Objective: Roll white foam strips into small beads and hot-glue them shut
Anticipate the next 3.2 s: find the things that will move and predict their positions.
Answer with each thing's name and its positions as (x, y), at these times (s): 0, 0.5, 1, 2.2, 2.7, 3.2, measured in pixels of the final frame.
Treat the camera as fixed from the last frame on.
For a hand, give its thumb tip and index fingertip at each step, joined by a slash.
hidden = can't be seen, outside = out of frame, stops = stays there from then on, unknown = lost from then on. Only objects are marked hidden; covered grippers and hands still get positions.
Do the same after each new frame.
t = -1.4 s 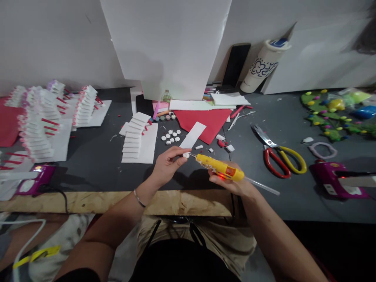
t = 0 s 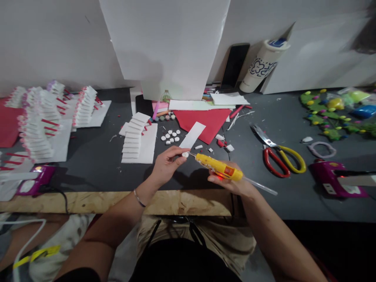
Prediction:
yellow hot glue gun: (220, 167) (235, 164) (276, 152) (281, 150) (289, 149) (287, 145)
small white rolled foam bead: (185, 154) (183, 152) (183, 153) (180, 159) (175, 166) (175, 168)
left hand: (188, 158)/(190, 151) (185, 155)/(187, 148) (185, 156)/(186, 151) (179, 162)/(178, 158) (176, 167)/(177, 167) (175, 170)/(175, 169)
right hand: (205, 179)/(213, 180) (229, 180)/(223, 179) (304, 167)/(272, 173) (309, 160)/(274, 170) (321, 158)/(279, 168) (320, 155)/(278, 168)

